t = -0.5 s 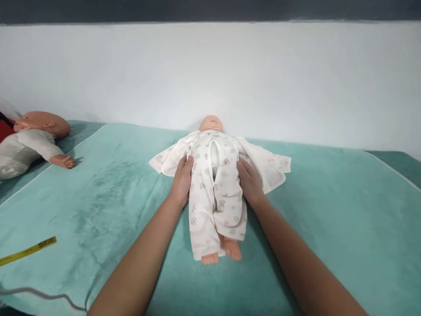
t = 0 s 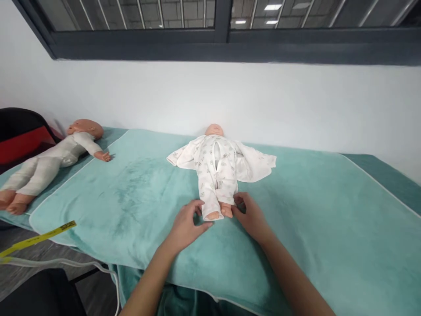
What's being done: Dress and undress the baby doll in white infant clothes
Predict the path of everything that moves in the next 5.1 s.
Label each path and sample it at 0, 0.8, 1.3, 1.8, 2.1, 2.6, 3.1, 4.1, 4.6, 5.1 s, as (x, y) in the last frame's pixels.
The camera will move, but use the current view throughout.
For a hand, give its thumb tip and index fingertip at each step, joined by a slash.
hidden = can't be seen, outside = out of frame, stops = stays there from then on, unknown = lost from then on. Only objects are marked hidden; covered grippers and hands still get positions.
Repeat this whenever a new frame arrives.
white printed baby pants: (217, 180) (229, 188) (236, 190) (236, 191) (232, 190) (233, 191) (236, 192) (226, 178) (224, 178) (223, 185)
left hand: (208, 223)/(204, 206) (208, 217)/(210, 209) (210, 221)/(213, 219) (222, 223)/(221, 213) (218, 221)/(219, 218) (217, 225)/(220, 223) (212, 222)/(214, 222) (208, 177)/(210, 168) (204, 172)/(206, 166) (201, 178)/(202, 176)
right hand: (234, 209)/(234, 201) (238, 214)/(239, 214) (244, 217)/(242, 219) (242, 225)/(240, 224) (238, 226)/(237, 228) (239, 221)/(245, 228) (241, 217)/(245, 225) (230, 177)/(228, 176) (230, 180)/(228, 180) (231, 186)/(229, 186)

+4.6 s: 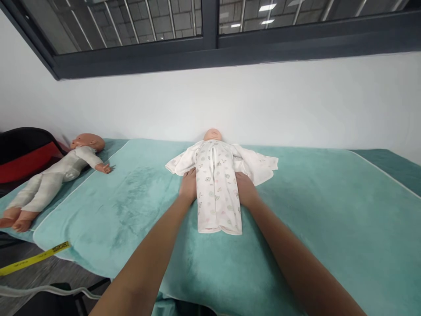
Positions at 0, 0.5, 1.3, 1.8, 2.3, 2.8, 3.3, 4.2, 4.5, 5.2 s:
white printed baby pants: (217, 188) (216, 195) (208, 208) (208, 212) stops
white printed baby shirt: (218, 160) (218, 160) (218, 160) (213, 172) (216, 172) (210, 169) stops
left hand: (202, 179)/(205, 173) (199, 186)/(200, 183) (193, 195)/(194, 194) (185, 186)/(185, 189) (174, 176)/(172, 179) (173, 176)/(173, 178) (173, 177)/(173, 179) (174, 177)/(174, 180) (175, 177)/(174, 180) (176, 176)/(176, 177)
right hand: (229, 185)/(227, 186) (231, 193)/(229, 192) (236, 200)/(232, 198) (247, 196)/(243, 196) (262, 179)/(265, 178) (201, 185)/(203, 190) (231, 193)/(232, 182) (234, 194)/(230, 186) (231, 197)/(226, 195) (237, 192)/(235, 196)

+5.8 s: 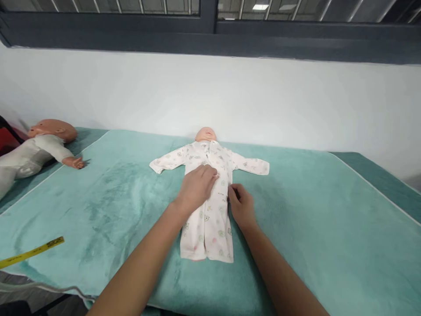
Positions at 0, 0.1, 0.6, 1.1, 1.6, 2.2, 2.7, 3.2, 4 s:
left hand: (215, 176)/(215, 179) (214, 181)/(213, 185) (185, 172)/(188, 177) unknown
right hand: (230, 188)/(228, 193) (230, 187)/(228, 193) (230, 186)/(228, 193) (235, 184)/(232, 189) (208, 140)/(211, 146) (211, 141)/(212, 144) (210, 137)/(209, 143) (211, 133)/(210, 138) (206, 140)/(204, 142)

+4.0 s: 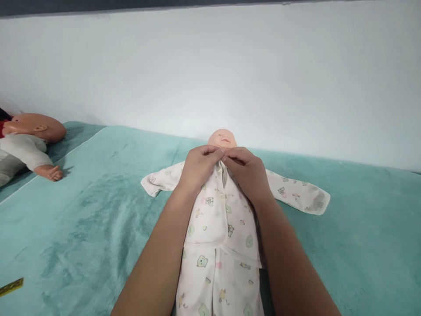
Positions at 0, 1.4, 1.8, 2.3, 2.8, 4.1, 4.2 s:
left hand: (225, 150)/(226, 156) (220, 155)/(224, 155) (224, 155)/(223, 156) (226, 156)/(225, 156) (223, 154)/(223, 157) (216, 158)/(224, 156) (213, 156)/(220, 154)
right hand: (225, 158)/(221, 161) (230, 159)/(229, 154) (228, 158)/(224, 158) (230, 156)/(226, 157) (228, 158)/(224, 158) (233, 157)/(228, 154) (236, 157)/(230, 153)

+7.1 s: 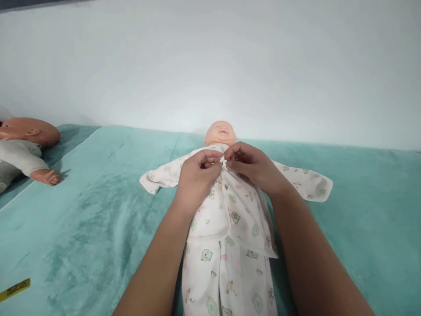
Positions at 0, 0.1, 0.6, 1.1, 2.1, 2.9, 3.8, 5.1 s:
left hand: (222, 166)/(223, 157) (222, 164)/(223, 156) (220, 161)/(223, 156) (212, 175)/(219, 178) (221, 179)/(228, 172) (211, 170)/(225, 160) (223, 190)/(224, 186) (230, 188)/(227, 185)
right hand: (227, 163)/(228, 162) (227, 162)/(227, 161) (225, 158)/(227, 159) (232, 160)/(239, 172) (241, 199)/(257, 195) (236, 198)/(246, 195) (237, 201)/(232, 199) (230, 191)/(234, 198)

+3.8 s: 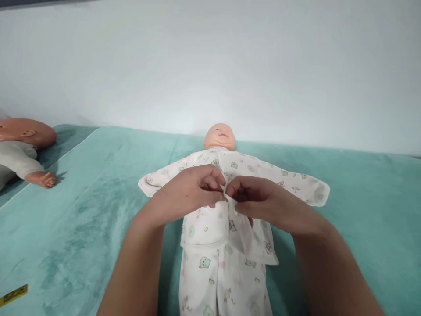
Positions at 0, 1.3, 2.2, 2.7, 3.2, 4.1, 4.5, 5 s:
left hand: (223, 197)/(224, 192) (230, 195)/(227, 192) (231, 192)/(226, 183) (227, 197)/(231, 185) (219, 195)/(222, 190) (223, 194)/(223, 185) (226, 188)/(226, 185) (230, 184)/(223, 195)
right hand: (237, 208)/(232, 206) (230, 199)/(233, 205) (230, 202)/(246, 198) (230, 204)/(246, 198) (229, 203)/(245, 197) (226, 197)/(232, 189) (231, 190)/(232, 192) (244, 166)/(240, 172)

